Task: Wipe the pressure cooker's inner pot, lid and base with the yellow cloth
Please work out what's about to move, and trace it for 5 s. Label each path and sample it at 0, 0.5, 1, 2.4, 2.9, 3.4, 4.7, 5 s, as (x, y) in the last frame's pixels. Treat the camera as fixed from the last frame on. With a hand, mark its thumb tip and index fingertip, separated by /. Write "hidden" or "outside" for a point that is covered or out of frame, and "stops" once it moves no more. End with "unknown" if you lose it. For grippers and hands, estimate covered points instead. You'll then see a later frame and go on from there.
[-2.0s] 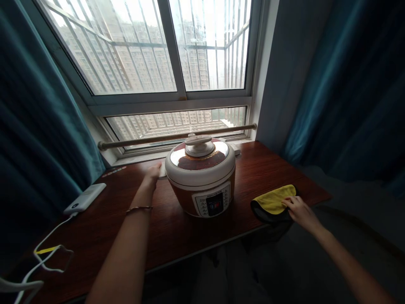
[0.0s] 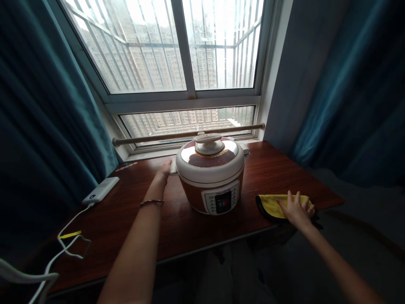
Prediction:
white and brown pressure cooker: (211, 175) (211, 175) (212, 175) hidden (272, 153) stops
yellow cloth with dark edging: (284, 208) (289, 202) (285, 201) (285, 201) (285, 201) (282, 198) stops
right hand: (277, 201)/(289, 193) (267, 210)/(270, 197) (267, 162)/(259, 170) unknown

